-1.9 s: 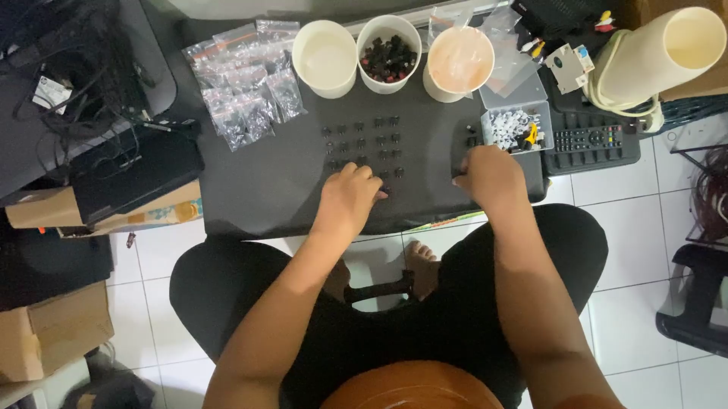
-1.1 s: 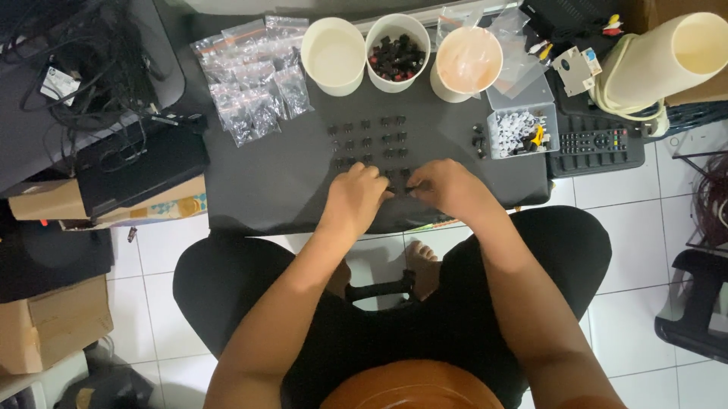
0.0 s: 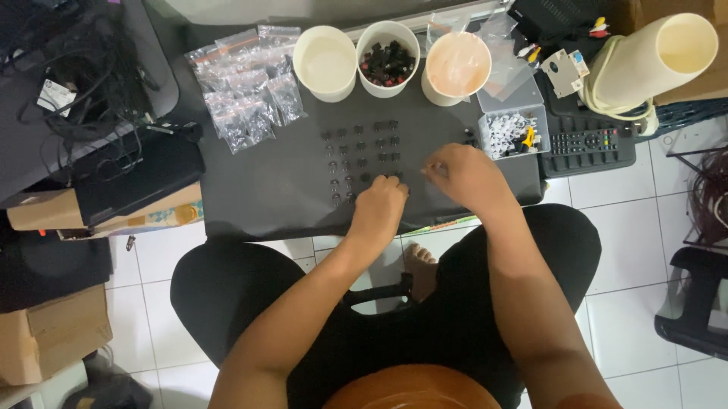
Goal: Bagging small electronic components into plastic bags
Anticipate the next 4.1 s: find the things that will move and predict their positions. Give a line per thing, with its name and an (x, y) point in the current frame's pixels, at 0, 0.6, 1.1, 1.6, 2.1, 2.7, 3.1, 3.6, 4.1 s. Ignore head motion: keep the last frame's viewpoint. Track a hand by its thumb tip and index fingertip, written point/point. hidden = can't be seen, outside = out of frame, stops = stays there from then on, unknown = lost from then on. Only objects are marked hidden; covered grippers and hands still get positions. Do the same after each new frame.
small clear zip bag: hidden hidden hidden hidden (488, 91) (388, 140) (372, 145) (375, 150) (365, 162)
left hand: (405, 197)/(398, 201) (403, 190)/(396, 198) (371, 175)/(366, 176) (373, 175)/(366, 174) (374, 172)/(368, 172) (373, 160)/(355, 136) (360, 150)/(355, 148) (360, 148)/(356, 147) (349, 143)/(350, 146)
right hand: (428, 170)/(428, 166) (423, 171)/(426, 168) (414, 180)/(417, 171) (471, 106)/(490, 89) (471, 101)/(474, 101) (415, 145)/(414, 142) (399, 153)/(399, 156) (394, 144)/(390, 149) (379, 156)/(378, 158)

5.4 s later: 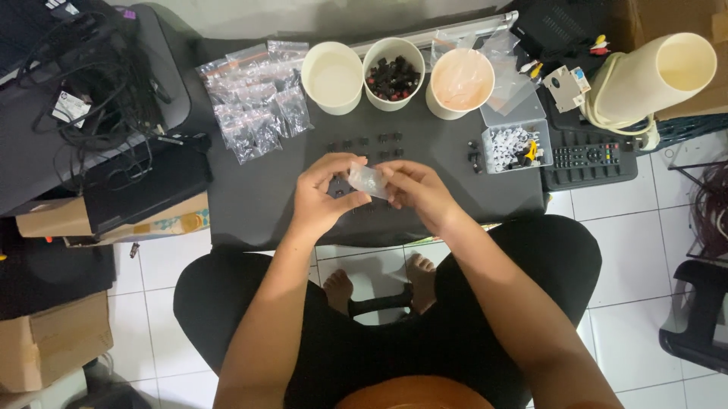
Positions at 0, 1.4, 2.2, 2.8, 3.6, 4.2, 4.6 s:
small black electronic component: (397, 136) (397, 136) (397, 136) (397, 136) (397, 136) (399, 134) (379, 159)
left hand: (372, 196)/(362, 163) (384, 186)/(368, 163) (382, 179)/(377, 172) (375, 175)/(367, 172) (376, 178)/(367, 158) stops
right hand: (385, 170)/(378, 172) (387, 170)/(382, 172) (387, 171)/(383, 161) (387, 170)/(385, 169) (411, 139)/(411, 133) (405, 133)/(405, 130) (387, 161)/(386, 154)

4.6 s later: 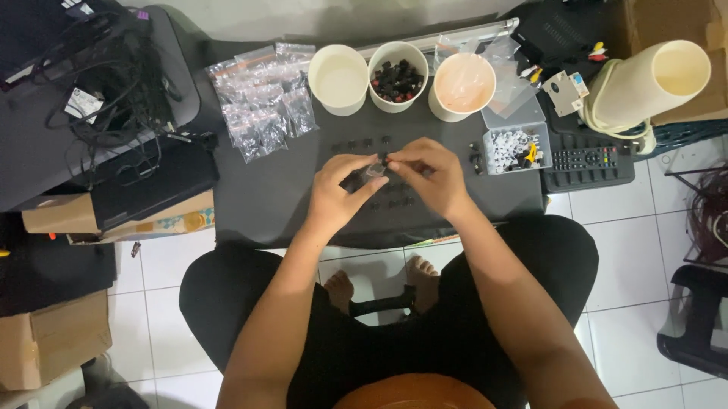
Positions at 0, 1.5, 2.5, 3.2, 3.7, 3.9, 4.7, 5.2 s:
small black electronic component: (403, 169) (403, 169) (405, 165) (395, 153) (384, 164) (383, 163) hidden hidden
small black electronic component: (405, 186) (405, 186) (405, 186) (405, 186) (405, 186) (405, 186) (406, 186) (389, 159)
right hand: (392, 161)/(390, 153) (407, 150)/(405, 148) (409, 161)/(409, 153) (401, 153)/(401, 146) (390, 167)/(388, 162) (390, 166)/(389, 163) (405, 187)/(406, 185) (400, 162)/(400, 154)

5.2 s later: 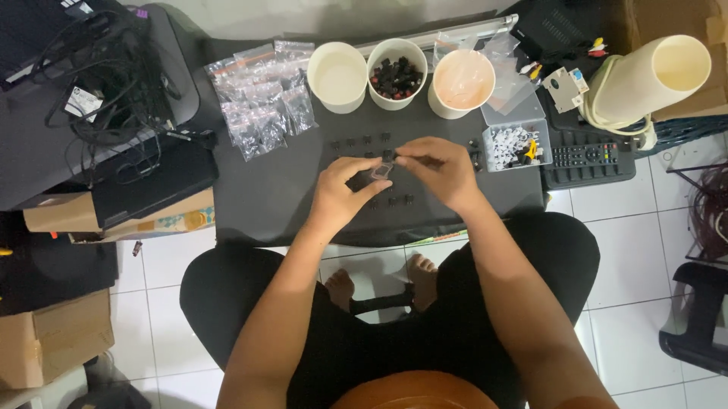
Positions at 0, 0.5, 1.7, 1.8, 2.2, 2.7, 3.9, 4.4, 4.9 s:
small black electronic component: (408, 199) (408, 199) (388, 158) hidden hidden hidden hidden hidden hidden
left hand: (386, 181)/(380, 160) (386, 180)/(379, 159) (391, 188)/(378, 156) (392, 189)/(377, 154) (391, 189)/(376, 158) (379, 165)/(377, 160) (379, 164)/(379, 163) (381, 166)/(382, 156) (366, 155)/(368, 151)
right hand: (399, 158)/(398, 150) (404, 175)/(403, 167) (402, 159)/(399, 156) (399, 164)/(397, 162) (389, 179)/(382, 174) (401, 159)/(395, 162) (391, 162)/(392, 162) (388, 164)/(387, 164) (373, 180)/(374, 170)

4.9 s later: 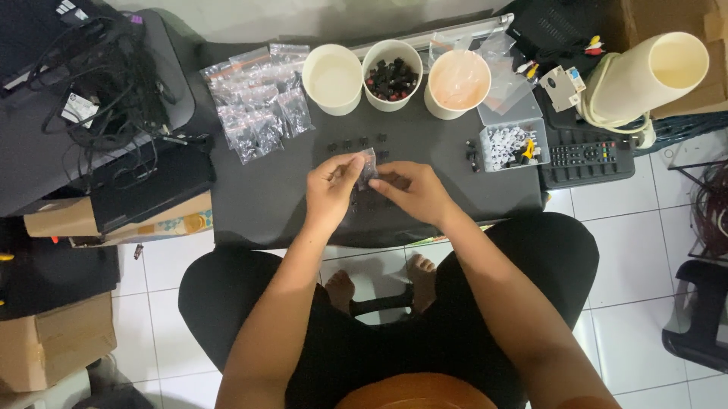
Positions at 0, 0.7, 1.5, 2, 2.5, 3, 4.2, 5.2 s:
small clear zip bag: (365, 167) (363, 155) (376, 154) (298, 133) (291, 125) stops
left hand: (362, 157)/(364, 153) (368, 162)/(362, 162) (365, 173)/(365, 165) (284, 153)/(278, 146) (279, 145)/(275, 152) (292, 156)/(291, 155) (321, 171)/(320, 157) (321, 169)/(319, 156)
right hand: (370, 182)/(371, 172) (378, 175)/(378, 164) (376, 133)/(380, 136) (295, 119)/(291, 119) (288, 113)/(288, 111) (321, 129)/(324, 123) (408, 160)/(409, 138) (410, 159)/(409, 137)

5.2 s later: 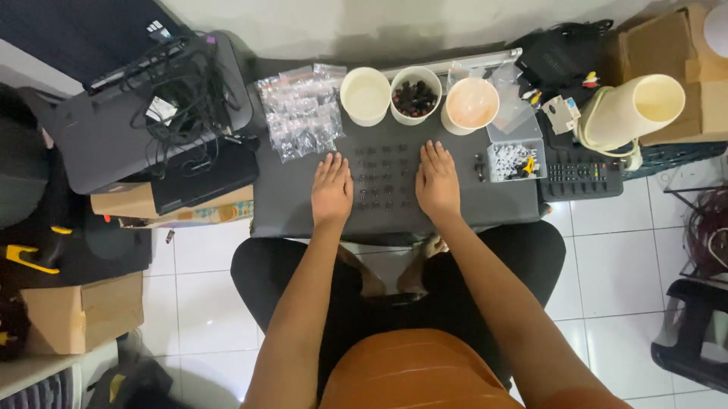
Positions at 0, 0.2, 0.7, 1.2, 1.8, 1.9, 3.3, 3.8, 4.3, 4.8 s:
small clear zip bag: hidden hidden hidden (511, 112) (483, 135) (455, 148) (386, 200) (385, 205) (388, 195) (383, 193)
left hand: (347, 169)/(346, 158) (346, 171)/(345, 159) (352, 167)/(351, 160) (457, 155)/(462, 148) (465, 146)/(465, 145) (446, 149)/(444, 154) (390, 191)/(384, 184) (395, 199)/(388, 194) (384, 183)/(393, 178) (365, 179)/(381, 169)
right hand: (423, 165)/(423, 147) (421, 167)/(422, 148) (491, 140)/(493, 132) (509, 116)/(514, 119) (491, 144)/(492, 144) (470, 160)/(471, 159) (409, 155)/(407, 151) (415, 156)/(414, 153) (410, 160)/(410, 154) (408, 161)/(411, 158)

